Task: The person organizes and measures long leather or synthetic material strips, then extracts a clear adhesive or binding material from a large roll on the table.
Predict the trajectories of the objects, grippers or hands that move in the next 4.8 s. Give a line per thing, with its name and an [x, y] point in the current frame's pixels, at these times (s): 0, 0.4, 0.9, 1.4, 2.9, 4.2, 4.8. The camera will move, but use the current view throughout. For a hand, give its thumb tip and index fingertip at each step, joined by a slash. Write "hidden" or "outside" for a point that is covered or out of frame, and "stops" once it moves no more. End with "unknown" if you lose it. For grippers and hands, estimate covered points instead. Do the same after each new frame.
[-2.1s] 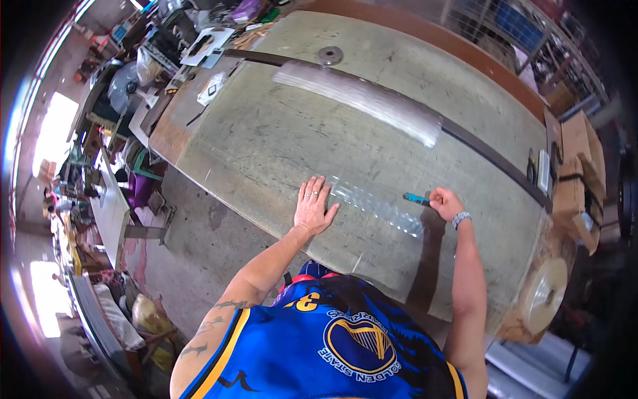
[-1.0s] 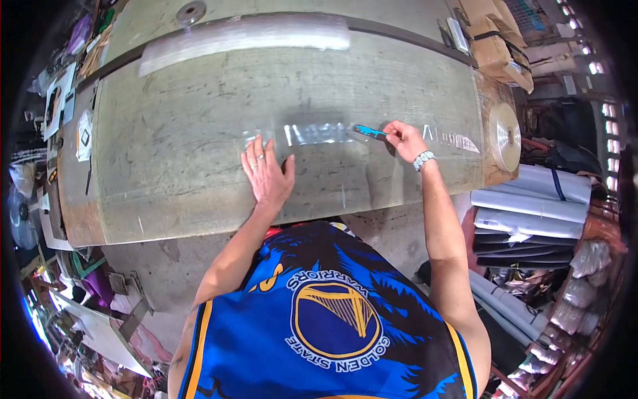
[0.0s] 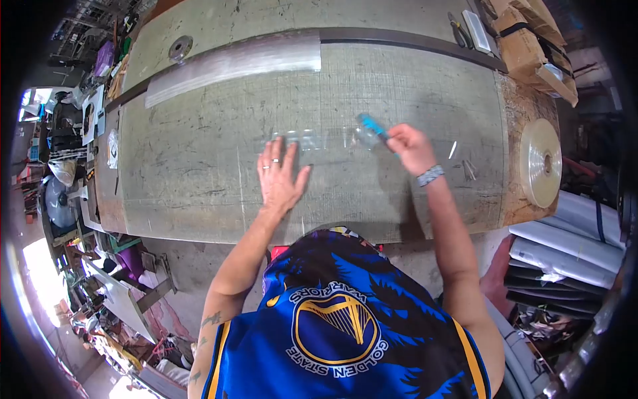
teal utility knife: [375, 128] [340, 139] [337, 139] stops
bundle of long clear plastic strips: [233, 61] [233, 61] [233, 61] [231, 74] [232, 79] [229, 91] [232, 95]
left hand: [308, 169]/[294, 144] [292, 172]/[273, 149] [204, 102]/[186, 86] [204, 90]/[204, 51] [205, 90]/[203, 61] [205, 97]/[198, 71] [208, 101]/[202, 74]
right hand: [390, 142]/[389, 137] [356, 135]/[356, 124] [260, 108]/[261, 78] [224, 82]/[231, 41] [227, 87]/[231, 52] [217, 86]/[232, 58] [224, 90]/[229, 65]

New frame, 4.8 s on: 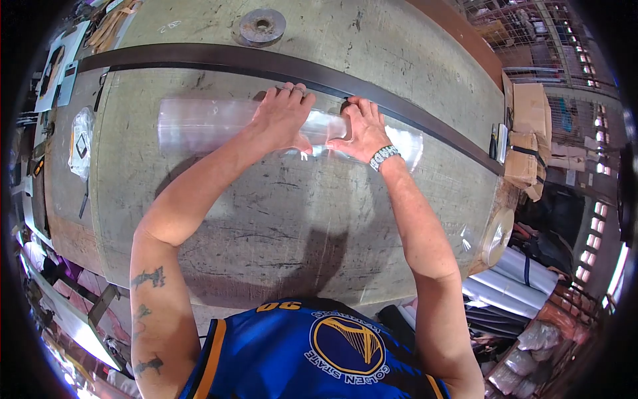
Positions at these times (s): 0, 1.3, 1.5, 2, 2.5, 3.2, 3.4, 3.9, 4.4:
bundle of long clear plastic strips: [297, 128] [320, 183] [324, 186] [311, 191] [302, 185] [322, 176] [318, 175] [316, 181] [324, 170]
left hand: [305, 150]/[303, 101] [286, 182]/[297, 171] [289, 182]/[296, 170] [300, 187]/[295, 175] [225, 183]/[223, 173] [306, 198]/[306, 154] [359, 191]/[364, 154] [328, 171]/[329, 161] [243, 177]/[242, 162]
right hand: [332, 146]/[345, 112] [351, 185]/[357, 172] [376, 184]/[380, 174] [385, 176]/[387, 171] [397, 169]/[397, 162] [398, 168]/[398, 161] [397, 168]/[398, 161] [393, 165]/[398, 160] [395, 163]/[398, 160]

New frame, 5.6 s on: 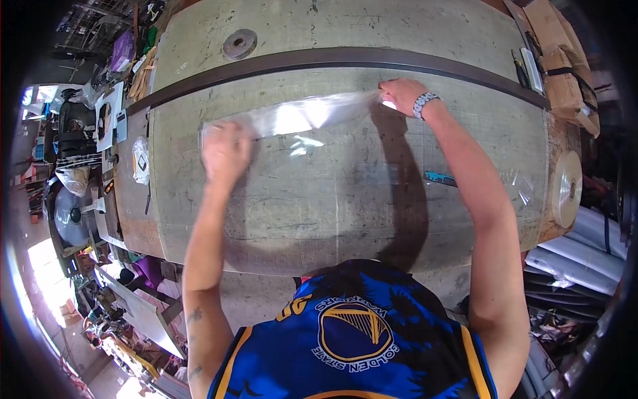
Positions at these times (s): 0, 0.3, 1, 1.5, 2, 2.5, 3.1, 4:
bundle of long clear plastic strips: [299, 114] [296, 116] [296, 116] [308, 121] [301, 126] [285, 123] [276, 131] [257, 135]
left hand: [243, 138]/[236, 128] [280, 167]/[271, 165] [318, 130]/[306, 86] [332, 126]/[331, 113] [248, 148]/[244, 141] [242, 143]/[241, 136] [235, 150]/[234, 137] [188, 193]/[185, 188]
right hand: [385, 96]/[383, 90] [384, 95]/[383, 89] [384, 96]/[384, 90] [391, 105]/[386, 98] [390, 104]/[385, 97] [391, 106]/[383, 87] [247, 144]/[239, 132] [244, 143]/[239, 131]

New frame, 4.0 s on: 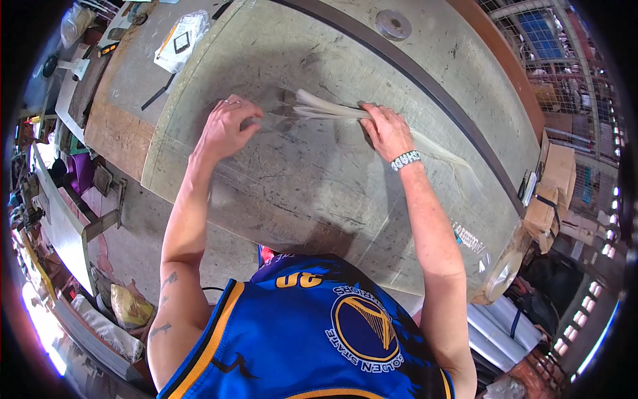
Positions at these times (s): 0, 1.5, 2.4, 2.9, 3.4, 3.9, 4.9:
left hand: [257, 124]/[257, 115] [302, 125]/[294, 114] [244, 117]/[242, 106] [276, 126]/[276, 119] [303, 121]/[308, 115] [329, 130]/[336, 124] [345, 120]/[346, 117]

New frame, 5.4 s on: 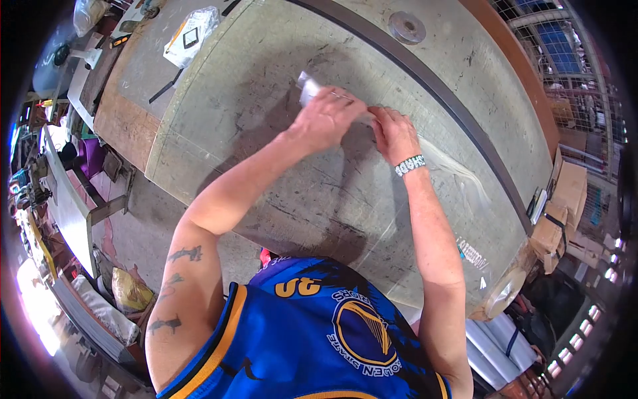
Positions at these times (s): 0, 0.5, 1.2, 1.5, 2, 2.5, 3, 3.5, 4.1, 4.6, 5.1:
bundle of long clear plastic strips: [411, 139] [401, 138] [398, 134] [398, 133] [399, 133] [400, 130] [397, 127] [376, 118] [378, 120] stops
left hand: [349, 119]/[359, 110] [307, 108]/[307, 84] [286, 101]/[267, 79] [278, 100]/[262, 79] [273, 97]/[275, 88] [260, 108]/[265, 105] [270, 107]/[271, 102] [267, 96]/[265, 81] [278, 102]/[272, 77] [276, 100]/[276, 90] [273, 101]/[272, 74]
right hand: [376, 123]/[372, 108] [341, 113]/[337, 97] [331, 113]/[329, 97] [329, 112]/[330, 96] [327, 106]/[332, 95] [329, 99]/[334, 94] [330, 101]/[333, 90] [304, 96]/[306, 90] [298, 97]/[302, 88] [293, 102]/[302, 87] [286, 116]/[302, 87]

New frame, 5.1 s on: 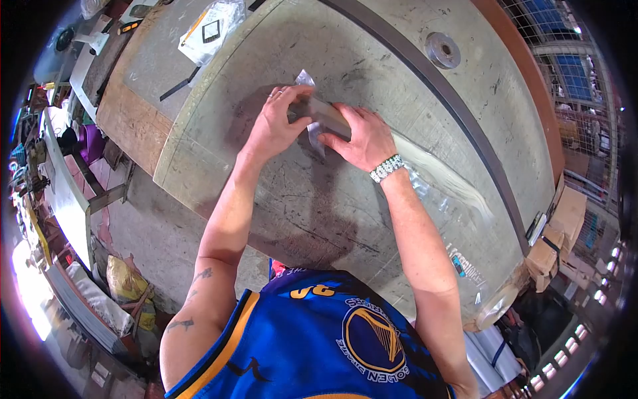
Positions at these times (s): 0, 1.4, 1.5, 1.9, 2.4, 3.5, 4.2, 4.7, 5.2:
bundle of long clear plastic strips: [414, 158] [416, 158] [417, 158] [417, 157] [416, 157] [415, 149] [419, 151] [435, 159] [441, 132]
left hand: [306, 118]/[307, 89] [314, 115]/[315, 104] [315, 115]/[317, 104] [315, 120]/[316, 106] [314, 124]/[313, 109] [384, 163]/[415, 122] [361, 121]/[366, 111] [368, 108]/[365, 100] [388, 66]/[385, 57]
right hand: [321, 138]/[337, 106] [429, 215]/[440, 200] [445, 212]/[456, 199] [458, 219]/[463, 219] [456, 222]/[483, 215] [427, 161]/[428, 147] [448, 180]/[453, 170] [477, 197]/[477, 193] [478, 185]/[479, 176]

